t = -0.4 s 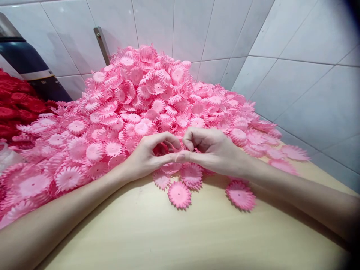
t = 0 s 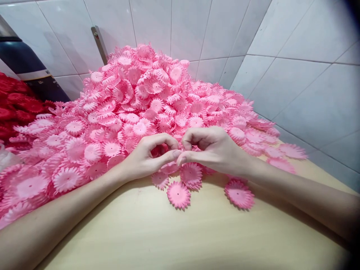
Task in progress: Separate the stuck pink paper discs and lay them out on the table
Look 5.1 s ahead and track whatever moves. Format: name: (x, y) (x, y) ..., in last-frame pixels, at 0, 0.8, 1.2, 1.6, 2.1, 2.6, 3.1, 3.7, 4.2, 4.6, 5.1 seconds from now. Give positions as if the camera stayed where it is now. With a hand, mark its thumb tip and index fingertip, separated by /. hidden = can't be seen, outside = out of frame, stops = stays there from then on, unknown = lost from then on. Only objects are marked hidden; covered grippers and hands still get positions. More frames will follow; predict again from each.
stack of pink paper discs: (179, 195) (179, 195) (179, 195) (179, 195) (179, 195) (179, 195) (179, 195) (179, 195) (179, 195) (179, 195) (174, 166)
left hand: (182, 155)/(180, 155) (165, 136)/(155, 142) (172, 142)/(163, 134) (180, 161)/(182, 152) (181, 159)/(183, 156) (168, 135)/(162, 135) (178, 150)/(175, 140) (181, 154)/(178, 144) (167, 134)/(165, 137) (170, 137)/(163, 132) (170, 135)/(166, 132)
right hand: (175, 164)/(191, 156) (184, 152)/(181, 151) (183, 149)/(186, 143) (178, 150)/(189, 143) (175, 159)/(186, 150) (180, 154)/(183, 147) (181, 147)/(182, 135) (179, 144)/(194, 137) (183, 135)/(193, 130) (183, 178)/(191, 163) (182, 167)/(180, 172)

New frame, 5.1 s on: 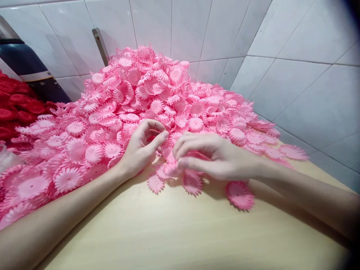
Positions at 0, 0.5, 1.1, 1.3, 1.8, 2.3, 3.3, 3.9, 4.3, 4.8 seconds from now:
stack of pink paper discs: (173, 167) (182, 132) (178, 143) (177, 146) (178, 138) (176, 140) (176, 145) (176, 142) (177, 142) (173, 139)
pink serrated paper disc: (192, 182) (194, 188) (194, 188) (194, 188) (194, 188) (194, 188) (204, 193) stops
pink serrated paper disc: hidden (187, 176) (187, 176) (187, 176) (187, 176) (187, 176) (193, 183) stops
pink serrated paper disc: hidden (174, 178) (174, 178) (174, 178) (174, 178) (174, 178) (181, 191) stops
left hand: (170, 135)/(166, 133) (178, 147)/(177, 142) (182, 156)/(177, 148) (181, 160)/(178, 151) (176, 143)/(173, 144) (176, 152)/(178, 131) (176, 153)/(177, 141) (178, 152)/(177, 142) (176, 144)/(175, 148) (165, 137)/(164, 143)
right hand: (181, 168)/(180, 173) (186, 137)/(187, 133) (182, 148)/(192, 132) (179, 150)/(194, 137) (182, 145)/(183, 135) (182, 142)/(183, 138) (183, 160)/(179, 145) (184, 155)/(182, 140) (185, 150)/(187, 137) (188, 139)/(182, 137)

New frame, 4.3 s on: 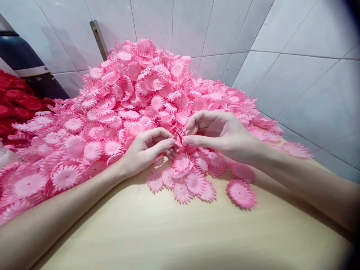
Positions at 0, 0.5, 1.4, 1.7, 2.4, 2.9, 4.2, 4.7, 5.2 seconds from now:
stack of pink paper discs: (178, 140) (174, 136) (179, 144) (177, 136) (174, 133) (174, 131) hidden hidden hidden
pink serrated paper disc: hidden hidden hidden hidden hidden hidden (159, 129) (165, 134) (164, 130)
left hand: (177, 141)/(176, 145) (166, 135)/(164, 140) (186, 158)/(174, 154) (178, 145)/(175, 150) (169, 134)/(155, 145) (171, 140)/(171, 128) (162, 123)/(156, 132) (168, 130)/(162, 130) (169, 133)/(160, 124)
right hand: (187, 147)/(188, 134) (189, 136)/(184, 134) (180, 149)/(178, 151) (183, 141)/(179, 143) (184, 129)/(196, 134) (182, 141)/(179, 145) (206, 98)/(213, 108) (197, 116)/(194, 125) (182, 136)/(186, 126)

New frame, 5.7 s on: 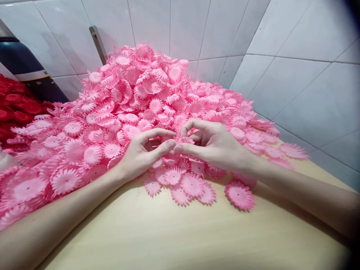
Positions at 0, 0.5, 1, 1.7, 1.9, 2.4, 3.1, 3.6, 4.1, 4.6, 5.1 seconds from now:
pink serrated paper disc: (164, 138) (168, 133) (162, 138) (166, 137) (158, 133) (161, 129) (164, 131) (156, 128) (165, 132) (163, 132) (171, 139)
left hand: (175, 145)/(177, 137) (167, 134)/(161, 125) (176, 144)/(171, 132) (179, 152)/(174, 135) (170, 140)/(164, 128) (173, 147)/(169, 123) (179, 153)/(174, 126) (170, 139)/(165, 123) (179, 155)/(175, 129) (177, 149)/(172, 128) (176, 148)/(171, 137)
right hand: (175, 153)/(182, 143) (181, 135)/(191, 124) (180, 143)/(179, 142) (178, 146)/(185, 137) (177, 148)/(185, 133) (178, 149)/(179, 146) (179, 143)/(184, 136) (181, 141)/(190, 130) (179, 146)/(178, 144) (180, 147)/(177, 134) (179, 146)/(181, 139)

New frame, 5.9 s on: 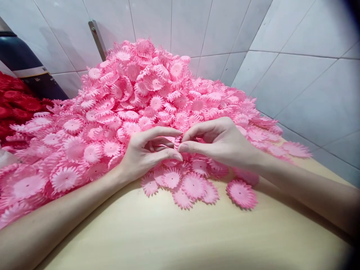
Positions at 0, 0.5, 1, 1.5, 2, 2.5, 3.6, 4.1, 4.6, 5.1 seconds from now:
pink serrated paper disc: (210, 194) (214, 200) (215, 200) (215, 200) (217, 207) (218, 207) (218, 207) (218, 207) (223, 213) (223, 212)
pink serrated paper disc: (194, 186) (198, 192) (198, 192) (198, 192) (200, 196) (202, 196) (202, 196) (202, 196) hidden hidden
pink serrated paper disc: (183, 198) (185, 204) (185, 204) (185, 204) (185, 207) (186, 207) (186, 207) (186, 207) (189, 212) (189, 212)
stack of pink paper discs: (178, 143) (178, 140) (176, 135) (179, 137) (178, 138) (180, 140) (166, 136) (190, 188) (195, 199) (195, 199)
left hand: (181, 157)/(183, 136) (182, 152)/(179, 136) (173, 134)/(169, 136) (172, 141)/(174, 140) (172, 139)/(171, 139) (183, 159)/(177, 144) (164, 131)/(164, 142) (183, 182)/(181, 181) (177, 144)/(176, 151) (181, 154)/(180, 146)
right hand: (181, 153)/(180, 151) (182, 152)/(180, 151) (183, 142)/(185, 142) (178, 156)/(179, 149) (179, 148)/(184, 147) (184, 147)/(187, 151) (196, 120)/(203, 130) (188, 134)/(186, 124) (186, 136)/(185, 117) (178, 150)/(189, 137)

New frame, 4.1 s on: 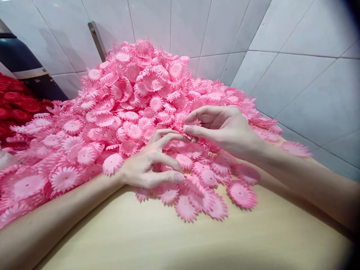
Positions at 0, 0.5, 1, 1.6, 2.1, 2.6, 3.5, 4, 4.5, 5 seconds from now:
pink serrated paper disc: (217, 208) (223, 213) stops
stack of pink paper discs: (190, 188) (195, 199) stops
left hand: (183, 182)/(180, 182) (176, 145)/(176, 151) (181, 155)/(180, 147) (179, 156)/(181, 150) (168, 137)/(165, 133) (178, 154)/(178, 139) (159, 127)/(158, 130) (178, 151)/(177, 140) (179, 156)/(183, 146) (175, 148)/(176, 146)
right hand: (188, 134)/(185, 124) (185, 136)/(184, 117) (178, 150)/(188, 138) (178, 159)/(187, 151) (200, 109)/(206, 109) (178, 150)/(191, 132) (181, 150)/(189, 141) (179, 151)/(187, 137) (176, 155)/(189, 146) (181, 143)/(185, 140)

